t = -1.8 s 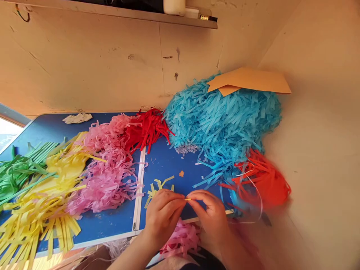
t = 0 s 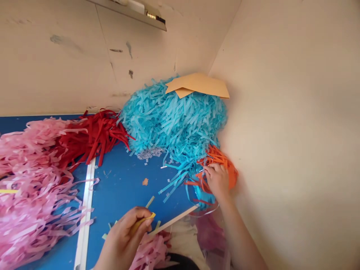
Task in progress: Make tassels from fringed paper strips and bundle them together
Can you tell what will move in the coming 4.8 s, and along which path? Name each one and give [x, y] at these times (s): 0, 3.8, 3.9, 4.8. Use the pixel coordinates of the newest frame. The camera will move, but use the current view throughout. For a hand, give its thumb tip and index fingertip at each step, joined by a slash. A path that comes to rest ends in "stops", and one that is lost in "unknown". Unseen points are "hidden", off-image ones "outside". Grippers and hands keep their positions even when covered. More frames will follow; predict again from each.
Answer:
yellow paper tassel: [143, 222] hidden hidden outside

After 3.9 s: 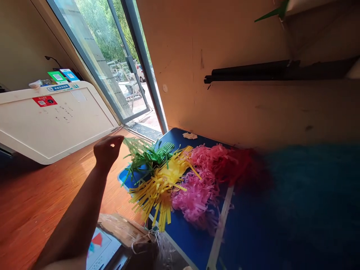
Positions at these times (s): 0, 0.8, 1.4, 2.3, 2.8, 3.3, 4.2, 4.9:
light green fringed paper strip: [137, 147] [223, 161] [282, 261] [258, 223] [253, 227] outside [284, 258] [271, 258]
left hand: [122, 136]/[122, 136] [238, 167]/[233, 168] [293, 224]/[294, 226] [236, 213]/[248, 203] [230, 228]/[252, 223] outside outside [260, 243]/[252, 246]

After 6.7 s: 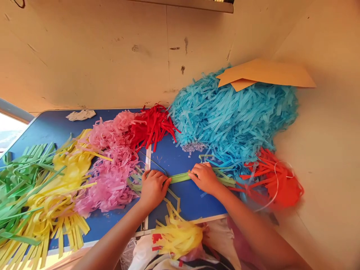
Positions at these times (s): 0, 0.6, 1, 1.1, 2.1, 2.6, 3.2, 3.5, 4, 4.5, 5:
left hand: [170, 178]/[168, 183] [167, 178]/[173, 178] [178, 181]/[174, 180] [177, 175]/[172, 180] [167, 174]/[166, 177] [166, 175]/[168, 174] [175, 177]/[174, 178] [174, 174]/[173, 176] [169, 176]/[172, 178] [168, 174]/[167, 178] [171, 177]/[178, 178]
right hand: [190, 173]/[192, 177] [188, 172]/[187, 173] [184, 175]/[185, 178] [185, 175]/[185, 178] [188, 171]/[191, 174] [188, 170]/[191, 170] [179, 171]/[183, 175] [178, 169]/[181, 171] [185, 172]/[184, 175] [189, 171]/[191, 174] [183, 174]/[183, 175]

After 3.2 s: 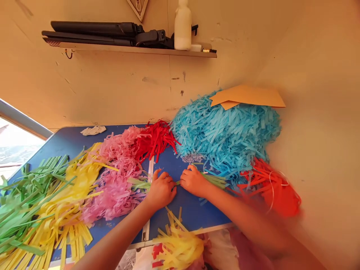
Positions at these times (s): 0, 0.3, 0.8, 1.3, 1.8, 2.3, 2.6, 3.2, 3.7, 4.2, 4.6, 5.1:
light green fringed paper strip: [178, 182] [176, 182] [179, 183] [179, 184] [180, 183] [178, 185] [186, 221] [176, 213] [181, 215] [187, 213] [187, 214] [186, 217]
left hand: [176, 184]/[175, 186] [175, 182]/[174, 184] [170, 184]/[173, 186] [170, 182]/[169, 186] [173, 185]/[178, 186] [173, 184]/[178, 185] [179, 210]/[185, 211] [168, 207]/[172, 208] [191, 200]/[194, 204] [194, 205]/[196, 211] [194, 210]/[196, 215] [192, 209]/[194, 215]
right hand: [180, 179]/[183, 183] [179, 177]/[181, 180] [186, 180]/[184, 183] [189, 180]/[191, 182] [184, 182]/[183, 183] [178, 182]/[178, 185] [183, 212]/[187, 212] [202, 194]/[200, 193] [206, 195]/[201, 195] [200, 205]/[199, 205] [201, 210]/[198, 209] [198, 215]/[198, 208]

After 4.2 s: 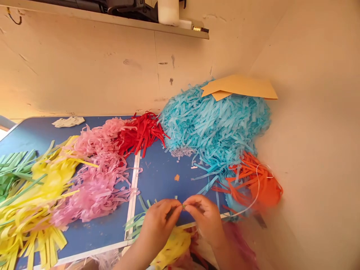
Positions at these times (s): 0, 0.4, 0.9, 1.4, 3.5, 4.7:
light green fringed paper strip: [172, 213] [171, 214] [169, 218] [171, 224] [198, 235] [176, 247]
white string: [259, 187] [259, 187] [259, 187] [259, 187] [225, 208] [186, 219]
left hand: [180, 205]/[182, 211] [178, 210]/[181, 216] [176, 210]/[178, 215] [183, 224]/[182, 224] [204, 238]/[205, 245] [180, 221]/[176, 219]
right hand: [186, 204]/[185, 204] [186, 209]/[183, 208] [183, 215]/[183, 208] [181, 222]/[185, 226] [237, 219]/[226, 218] [192, 221]/[194, 240]

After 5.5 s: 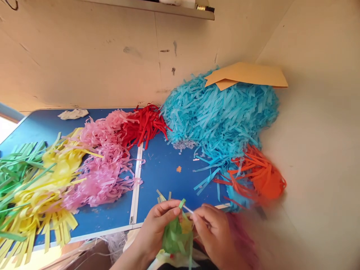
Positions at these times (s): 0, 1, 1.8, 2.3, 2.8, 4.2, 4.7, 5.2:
light green fringed paper strip: [177, 232] [176, 232] [172, 226] [155, 215] [154, 214] [155, 236] stops
white string: [188, 210] [187, 209] [186, 211] [249, 193] [226, 184] stops
orange fringed paper strip: hidden hidden hidden hidden [259, 175] [128, 178] [141, 171] [155, 170]
left hand: [181, 210]/[181, 204] [181, 208]/[181, 203] [182, 217]/[181, 190] [186, 231]/[190, 240] [199, 235]/[205, 227] [112, 205]/[96, 184] [122, 169]/[134, 159] [139, 182]/[149, 170]
right hand: [195, 213]/[196, 229] [194, 211]/[195, 226] [186, 211]/[185, 221] outside [266, 182]/[265, 181] [153, 175]/[143, 180] [122, 193]/[113, 180] unknown

